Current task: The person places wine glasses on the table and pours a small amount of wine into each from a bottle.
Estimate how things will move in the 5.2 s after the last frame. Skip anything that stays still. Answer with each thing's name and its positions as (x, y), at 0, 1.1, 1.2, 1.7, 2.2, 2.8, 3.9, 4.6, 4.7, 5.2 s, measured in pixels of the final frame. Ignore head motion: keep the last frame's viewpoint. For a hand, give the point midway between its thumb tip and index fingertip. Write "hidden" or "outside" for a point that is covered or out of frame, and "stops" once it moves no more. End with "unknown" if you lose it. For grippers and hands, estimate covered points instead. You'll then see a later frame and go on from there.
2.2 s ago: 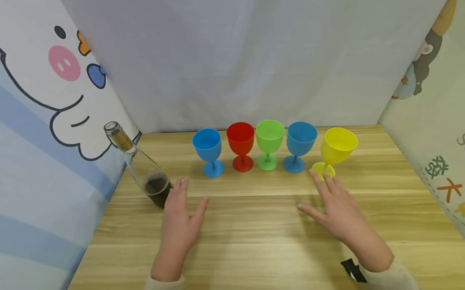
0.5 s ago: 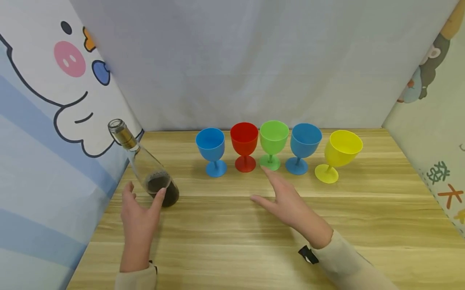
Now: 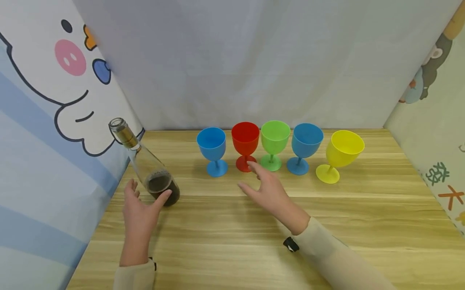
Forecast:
clear glass wine bottle: (151, 169) (151, 169) (151, 169) (151, 169) (151, 170) (151, 169) (156, 171) (170, 170) (173, 171) (180, 174)
blue plastic goblet: (213, 149) (213, 149) (213, 149) (213, 149) (213, 148) (213, 148) (217, 156) (238, 164) (241, 165) (247, 172)
left hand: (152, 181) (154, 177) (154, 177) (158, 176) (159, 175) (162, 174) (166, 173) (175, 177) stops
right hand: (239, 172) (219, 163) (218, 162) (214, 155) (212, 151) (211, 150) (214, 157) (233, 167) (236, 168) (242, 173)

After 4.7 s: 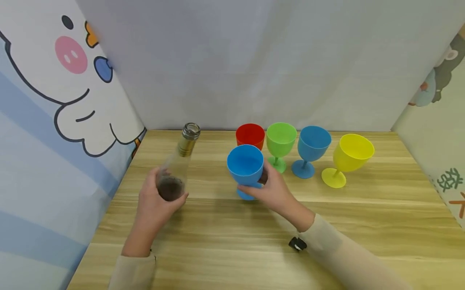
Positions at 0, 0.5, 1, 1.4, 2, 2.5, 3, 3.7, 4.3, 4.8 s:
clear glass wine bottle: (175, 173) (182, 177) (188, 181) (188, 183) (187, 182) (185, 180) (184, 179) stops
blue plastic goblet: (246, 169) (251, 176) (258, 179) (260, 182) (262, 185) (263, 187) (262, 187) stops
right hand: (240, 171) (246, 176) (252, 179) (255, 182) (257, 184) (257, 187) stops

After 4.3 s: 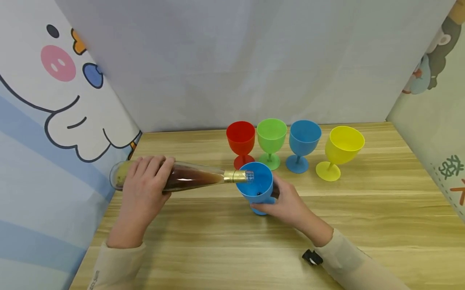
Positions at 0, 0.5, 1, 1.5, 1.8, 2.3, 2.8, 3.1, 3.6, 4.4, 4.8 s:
clear glass wine bottle: (174, 176) (174, 176) (174, 175) (173, 174) (173, 174) (173, 173) (175, 174) (181, 179) (183, 183) (167, 175) (164, 177)
blue plastic goblet: (255, 186) (255, 187) (255, 188) (255, 188) (255, 188) (255, 188) (255, 188) (254, 187) (250, 185) (232, 180) (219, 174)
left hand: (172, 173) (172, 173) (172, 173) (171, 172) (171, 172) (171, 171) (172, 172) (176, 177) (178, 181) (176, 182) (173, 186)
right hand: (250, 187) (250, 187) (249, 188) (249, 188) (249, 188) (249, 188) (248, 188) (248, 187) (244, 186) (228, 180) (217, 174)

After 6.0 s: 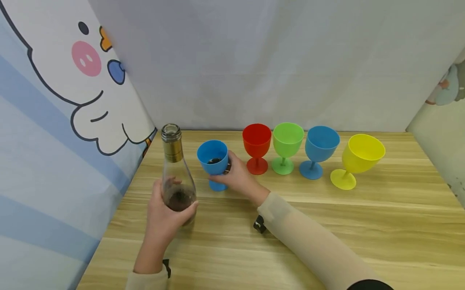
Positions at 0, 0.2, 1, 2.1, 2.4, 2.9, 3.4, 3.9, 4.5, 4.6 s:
clear glass wine bottle: (178, 181) (177, 181) (174, 180) (175, 181) (175, 181) (176, 181) (178, 181) (183, 179) (192, 180) (193, 181)
red plastic goblet: (256, 146) (256, 146) (256, 146) (256, 146) (256, 146) (257, 146) (253, 148) (256, 156) (261, 171) (262, 174)
right hand: (212, 163) (210, 161) (229, 173) (253, 157) (252, 153) (248, 148) (248, 149) (249, 156) (253, 171) (254, 174)

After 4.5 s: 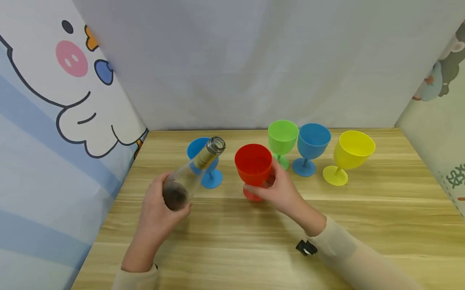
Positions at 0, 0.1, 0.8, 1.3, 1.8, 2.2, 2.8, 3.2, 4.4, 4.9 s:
clear glass wine bottle: (185, 181) (186, 182) (187, 185) (183, 186) (182, 186) (180, 184) (179, 181) (177, 181) (173, 180) (173, 180)
red plastic goblet: (254, 169) (255, 172) (258, 184) (258, 188) (258, 191) (260, 192) (261, 193) stops
left hand: (181, 187) (181, 187) (180, 186) (177, 183) (176, 181) (176, 178) (176, 174) (176, 173) stops
right hand: (246, 170) (247, 173) (250, 184) unknown

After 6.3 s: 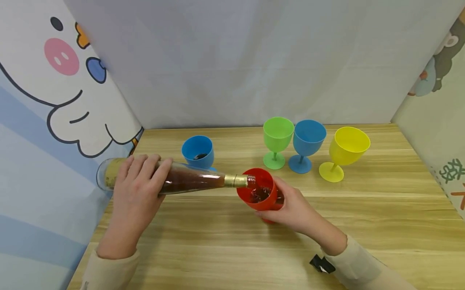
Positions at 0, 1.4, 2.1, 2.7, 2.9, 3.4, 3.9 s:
clear glass wine bottle: (168, 177) (183, 190) (175, 185) (172, 186) (173, 187) (173, 188) (170, 190)
red plastic goblet: (258, 193) (253, 186) (244, 162) (235, 155) stops
left hand: (168, 171) (178, 190) (177, 189) (179, 192) stops
right hand: (253, 192) (246, 187) (237, 162) (230, 155) (228, 155) (240, 165) (263, 165)

